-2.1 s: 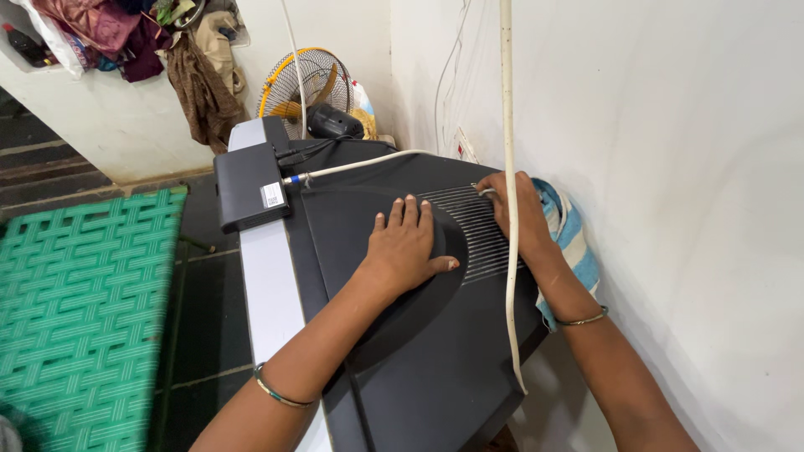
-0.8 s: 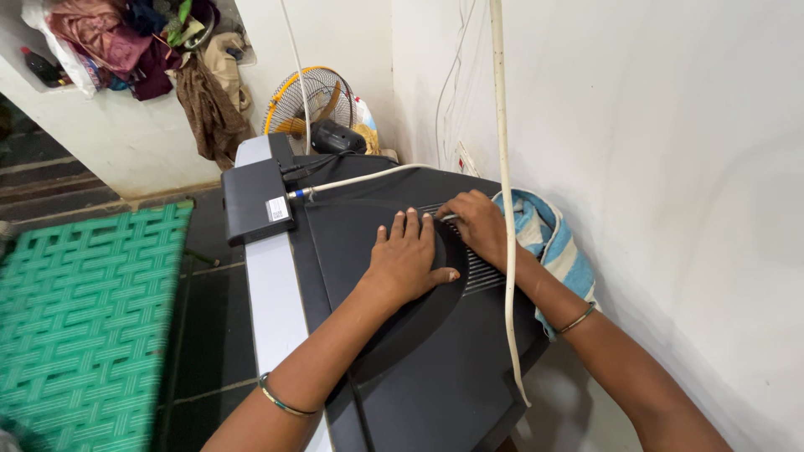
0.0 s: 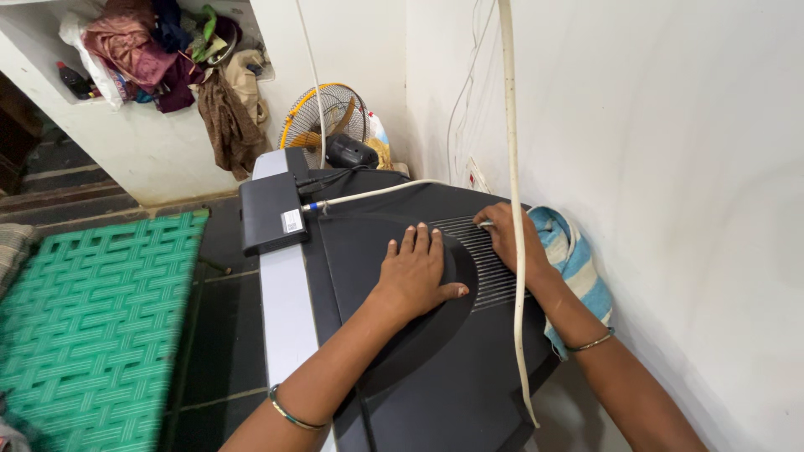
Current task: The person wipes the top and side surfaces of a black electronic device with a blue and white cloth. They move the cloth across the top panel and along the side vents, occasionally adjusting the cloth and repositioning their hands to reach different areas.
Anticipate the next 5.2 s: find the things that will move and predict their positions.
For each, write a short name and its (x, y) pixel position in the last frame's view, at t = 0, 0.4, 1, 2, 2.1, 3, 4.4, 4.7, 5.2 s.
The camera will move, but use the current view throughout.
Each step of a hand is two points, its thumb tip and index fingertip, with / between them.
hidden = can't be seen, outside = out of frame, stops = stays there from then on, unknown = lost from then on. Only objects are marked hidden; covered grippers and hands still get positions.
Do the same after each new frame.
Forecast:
blue and white striped cloth: (569, 259) (561, 259) (565, 257) (557, 253) (557, 251) (554, 254) (583, 263) stops
left hand: (466, 292)/(432, 227) (463, 294)/(432, 229) (464, 294)/(431, 228) (463, 293)/(431, 227) (463, 292)/(431, 227) (461, 291)/(426, 218) (466, 289)/(431, 230) (454, 269)/(435, 232) (457, 278)/(437, 232)
right hand: (488, 226)/(480, 218) (468, 230)/(459, 225) (486, 221)/(481, 212) (456, 228)/(454, 219) (460, 222)/(458, 214) (450, 235)/(457, 232) (504, 236)/(501, 223) (500, 238)/(510, 228) (505, 236)/(506, 222)

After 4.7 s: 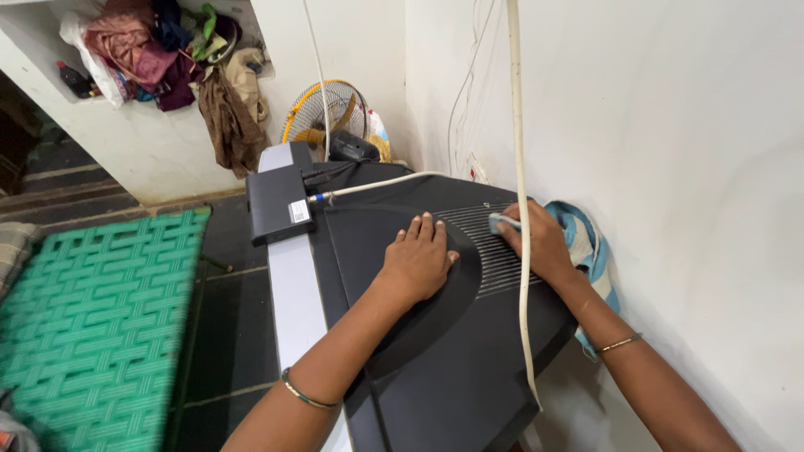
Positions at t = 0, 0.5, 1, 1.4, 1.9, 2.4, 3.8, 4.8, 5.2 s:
left hand: (456, 256)/(438, 220) (459, 264)/(439, 221) stops
right hand: (500, 225)/(510, 215) (505, 223)/(506, 210) (510, 240)/(495, 236) (499, 244)/(498, 234) (510, 238)/(510, 232) (511, 240)/(505, 230) (502, 240)/(501, 232) (500, 247)/(491, 236) (494, 232)/(495, 226)

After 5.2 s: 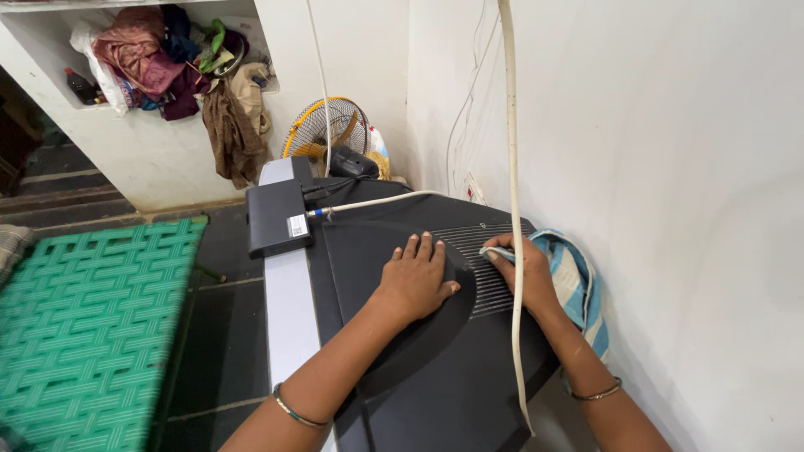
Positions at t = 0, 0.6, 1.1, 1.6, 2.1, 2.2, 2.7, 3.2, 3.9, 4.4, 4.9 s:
right hand: (490, 251)/(490, 246) (501, 273)/(492, 263) (500, 265)/(494, 259) (494, 256)/(494, 245) (505, 271)/(502, 261) (511, 268)/(507, 262) (491, 264)/(489, 254) (509, 276)/(499, 263) stops

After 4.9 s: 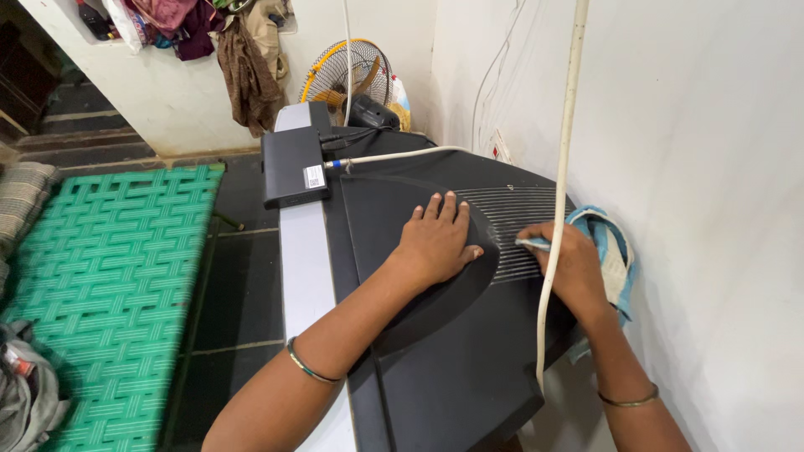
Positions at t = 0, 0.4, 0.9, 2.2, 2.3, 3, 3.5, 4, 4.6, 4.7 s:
blue and white striped cloth: (609, 255) (604, 262) (605, 268) (600, 268) (600, 263) (599, 270) (609, 263) (601, 267) (611, 259) (600, 272)
right hand: (530, 245)/(525, 233) (511, 253)/(509, 240) (514, 256)/(508, 244) (513, 260)/(509, 248) (508, 257)/(507, 246) (509, 261)/(504, 248) (522, 253)/(513, 242) (506, 264)/(500, 250) (520, 264)/(519, 253) (508, 268)/(506, 256)

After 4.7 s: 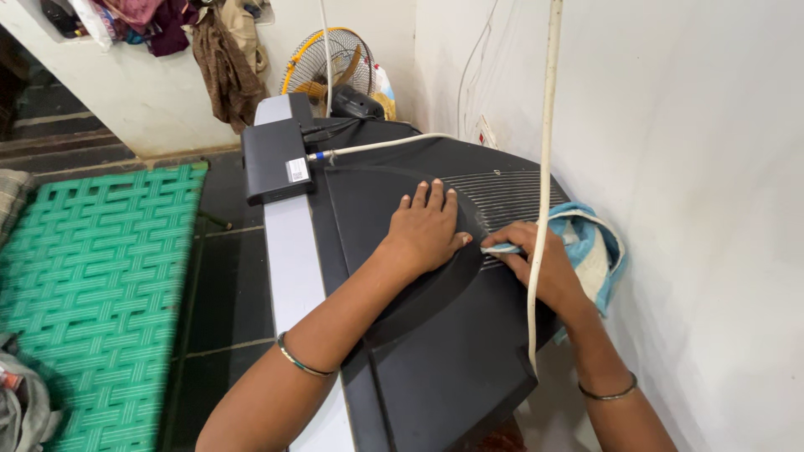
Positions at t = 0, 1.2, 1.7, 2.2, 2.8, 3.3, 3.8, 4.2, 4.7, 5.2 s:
blue and white striped cloth: (589, 254) (607, 233) (591, 265) (589, 218) (597, 244) (597, 256) (605, 255) (565, 250) (563, 266) (583, 258)
right hand: (499, 253)/(497, 241) (534, 249)/(522, 242) (492, 262)/(488, 250) (550, 252)/(539, 242) (520, 260)/(510, 256) (501, 258)/(502, 247) (510, 252)/(527, 244) (548, 251)/(557, 228) (545, 237)/(554, 219) (517, 247)/(505, 215)

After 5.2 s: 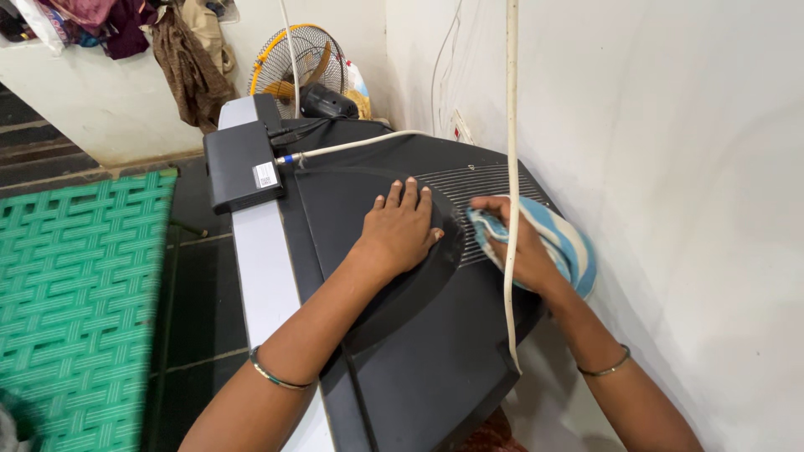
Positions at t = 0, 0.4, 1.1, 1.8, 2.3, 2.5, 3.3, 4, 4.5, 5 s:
blue and white striped cloth: (555, 244) (504, 226) (494, 274) (507, 271) (521, 232) (483, 206) (471, 178) (535, 171) (509, 198) (555, 195)
left hand: (439, 234)/(423, 188) (440, 234)/(425, 187) (427, 225)/(425, 189) (392, 231)/(397, 208) (400, 234)/(409, 200) (399, 234)/(408, 199) (401, 229)/(397, 207) (415, 227)/(396, 193) (420, 235)/(400, 198) (423, 236)/(402, 198)
right hand: (491, 237)/(477, 206) (504, 197)/(505, 184) (469, 227)/(474, 211) (470, 231)/(463, 205) (493, 267)/(467, 277) (489, 228)/(481, 230) (418, 201)/(404, 170) (499, 172)/(492, 152) (457, 209)/(431, 178) (512, 194)/(500, 168)

